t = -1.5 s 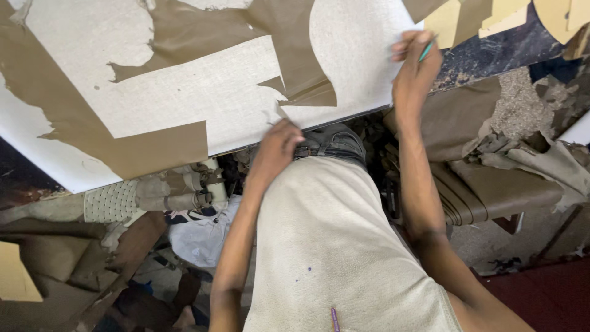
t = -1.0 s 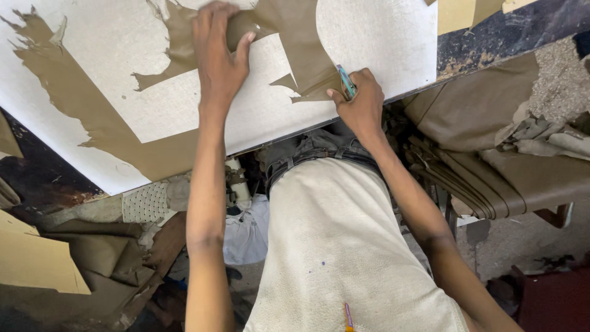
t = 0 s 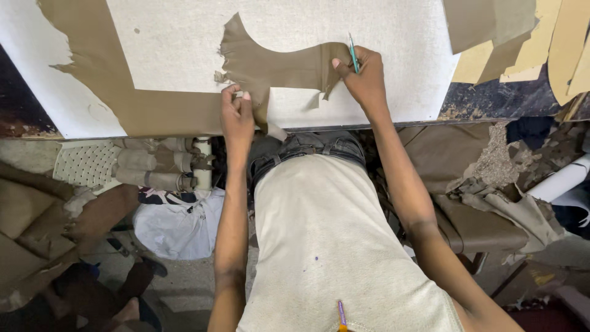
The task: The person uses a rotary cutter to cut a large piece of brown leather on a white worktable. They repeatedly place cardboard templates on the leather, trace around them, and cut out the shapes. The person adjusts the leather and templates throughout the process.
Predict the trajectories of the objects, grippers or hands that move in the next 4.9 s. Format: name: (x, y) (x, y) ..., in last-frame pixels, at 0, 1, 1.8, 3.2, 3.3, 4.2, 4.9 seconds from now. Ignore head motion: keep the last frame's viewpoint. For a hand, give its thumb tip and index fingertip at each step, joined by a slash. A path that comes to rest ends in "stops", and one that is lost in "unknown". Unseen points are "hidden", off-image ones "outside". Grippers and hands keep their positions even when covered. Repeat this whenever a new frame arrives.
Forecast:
teal-handled cutter: (354, 57) (373, 66) (476, 84) (361, 79) (361, 83) (281, 76) (371, 105)
small brown leather piece with curved edge: (277, 68) (300, 74) (276, 77) (280, 96) (280, 96) (273, 100) (278, 96)
narrow cardboard template with hole: (472, 63) (472, 63) (474, 66) (303, 75) (303, 76) (310, 77) (304, 77)
left hand: (244, 96)/(245, 94) (293, 100)/(283, 62) (344, 101)/(348, 64) (263, 95)/(257, 61) (263, 93)/(256, 59) (261, 98)/(256, 99) (254, 93)/(257, 83)
right hand: (333, 64)/(337, 68) (369, 59)/(371, 69) (449, 80)/(477, 81) (348, 72)/(353, 62) (350, 77)/(357, 66) (270, 81)/(266, 60) (353, 97)/(356, 84)

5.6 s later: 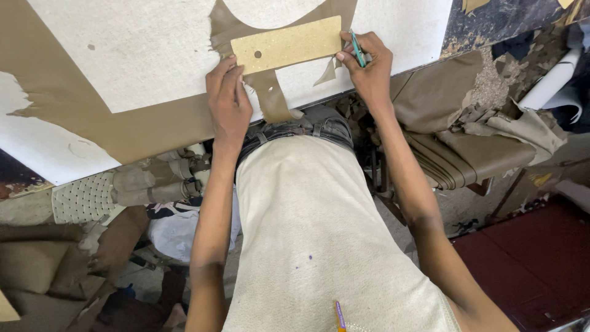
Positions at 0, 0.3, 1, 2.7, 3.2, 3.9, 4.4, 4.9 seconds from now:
teal-handled cutter: (358, 51) (280, 37) (365, 19) hidden (311, 89) (361, 72) (395, 60) (382, 65)
small brown leather piece with curved edge: (265, 78) (229, 32) stops
narrow cardboard template with hole: (287, 45) (287, 45) (287, 45) (287, 45) (287, 45) (287, 45) (314, 53) outside
left hand: (245, 78)/(244, 65) (307, 101)/(286, 56) (310, 94)/(302, 48) unknown
right hand: (340, 52)/(345, 43) (302, 47)/(285, 22) (376, 33)/(366, 16) (247, 98)/(244, 76) (267, 92)/(255, 77) (372, 67)/(362, 51) (394, 58)/(390, 46) (379, 62)/(376, 52)

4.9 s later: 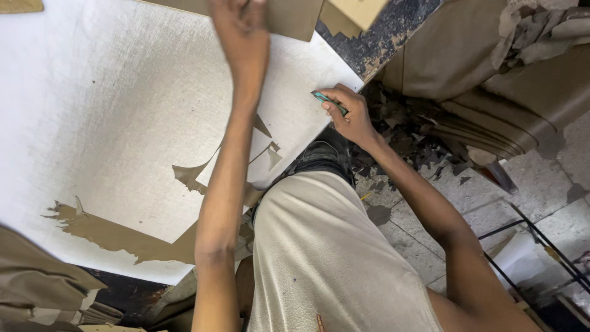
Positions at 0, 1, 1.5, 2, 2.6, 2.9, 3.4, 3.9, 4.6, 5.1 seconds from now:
teal-handled cutter: (329, 101) (230, 108) (258, 74) (294, 45) (271, 59) (276, 58) (421, 78) (373, 88) (195, 151) (95, 187)
small brown leather piece with curved edge: (191, 175) (208, 232) (258, 228) hidden hidden hidden hidden hidden hidden hidden
large brown leather piece: (129, 240) (129, 240) (129, 240) (129, 240) (129, 240) (129, 240) (129, 240) (129, 240) (171, 232) (167, 261)
ragged tapered brown leather scrap: hidden (249, 152) (258, 125) (275, 104) (260, 120) (261, 127) (368, 106) hidden hidden hidden
right hand: (323, 103)/(318, 94) (234, 122)/(240, 118) (251, 79)/(250, 72) (282, 60)/(298, 58) (263, 79)/(277, 68) (262, 78)/(278, 67) (414, 98)/(430, 88) (360, 102)/(367, 95) unknown

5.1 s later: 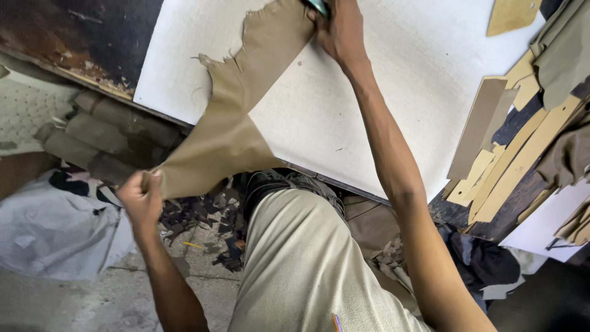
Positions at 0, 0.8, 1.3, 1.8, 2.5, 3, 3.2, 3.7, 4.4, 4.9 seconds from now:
teal-handled cutter: (318, 6) (403, 171) (443, 170) (402, 166) (388, 163) (387, 170) (409, 181) (446, 198) (470, 188) (474, 188)
large brown leather piece: (240, 106) (280, 84) (291, 91) (276, 97) (277, 102) (290, 110) stops
left hand: (158, 169)/(154, 187) (221, 16)/(220, 5) (210, 6)/(199, 14) (255, 81)/(258, 75) (305, 137)/(305, 138) (365, 176)/(376, 145) (364, 174)/(377, 150) (338, 133)/(344, 111) (332, 133)/(343, 118) (337, 128)/(348, 113)
right hand: (322, 19)/(329, 14) (396, 164)/(401, 165) (436, 153)/(435, 155) (388, 154)/(389, 158) (379, 156)/(380, 160) (385, 162)/(383, 162) (413, 170)/(405, 164) (443, 188)/(448, 186) (451, 186)/(468, 186) (455, 183)/(471, 187)

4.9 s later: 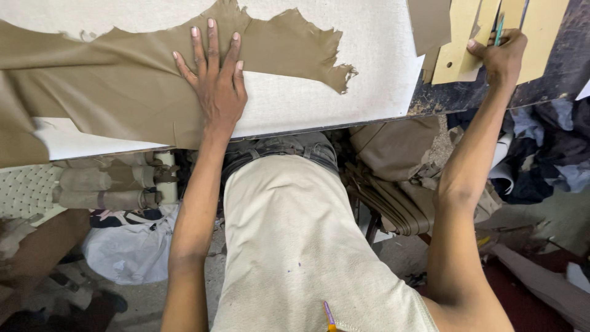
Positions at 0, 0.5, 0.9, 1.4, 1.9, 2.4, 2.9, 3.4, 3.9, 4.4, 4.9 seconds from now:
teal-handled cutter: (499, 30) (510, 29) (490, 40) (470, 61) (513, 63) (352, 112) (296, 55) (379, 4) (337, 55) (332, 59) (327, 47)
large brown leather piece: (138, 78) (138, 78) (138, 78) (138, 78) (138, 78) (125, 84) (122, 80) (127, 85) (133, 88) (117, 94) (109, 87)
wide yellow cardboard template with hole: hidden (501, 16) (501, 16) (481, 47) (496, 46) (313, 28) (271, 17) outside (380, 13) stops
left hand: (239, 64)/(238, 36) (235, 62)/(238, 42) (231, 66)/(234, 41) (232, 67)/(224, 36) (330, 95)/(328, 59) (215, 36)/(210, 3) (223, 23)/(219, 6) (244, 39)/(213, 13) (230, 48)/(230, 47) (199, 54)/(199, 61) (214, 45)/(217, 39)
right hand: (467, 38)/(495, 31) (475, 38)/(495, 34) (461, 48)/(481, 40) (441, 76)/(473, 66) (485, 65)/(493, 68) (360, 85)/(354, 82) (284, 69)/(297, 34) (366, 3)/outside (331, 44)/(335, 58) (328, 49)/(332, 62) (312, 43)/(325, 48)

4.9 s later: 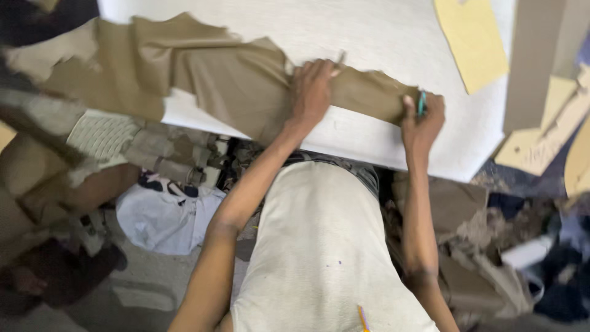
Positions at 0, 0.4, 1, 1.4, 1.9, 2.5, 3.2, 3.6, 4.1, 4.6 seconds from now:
teal-handled cutter: (421, 103) (417, 115) (439, 114) (453, 121) (445, 127) (477, 127) (504, 72) (455, 129) (443, 137) (425, 152)
large brown leather piece: (235, 83) (227, 86) (255, 94) (280, 102) (264, 92) (277, 97) (257, 93) stops
wide yellow cardboard template with hole: (470, 39) (470, 39) (470, 39) (470, 39) (470, 39) (470, 39) (514, 87) (435, 106) (425, 101) (427, 110)
left hand: (326, 74)/(330, 70) (298, 81)/(300, 83) (341, 89)/(347, 65) (395, 132)/(394, 99) (346, 82)/(339, 51) (408, 151)/(407, 108) (348, 98)/(361, 75) (333, 85)/(350, 62) (362, 127)/(374, 105) (371, 123)/(388, 111)
right hand: (409, 96)/(418, 103) (413, 102)/(406, 116) (428, 101)/(437, 111) (441, 110)/(450, 119) (421, 126)/(436, 129) (473, 118)/(467, 119) (459, 83)/(504, 57) (437, 114)/(435, 119) (424, 130)/(431, 129) (412, 143)/(426, 133)

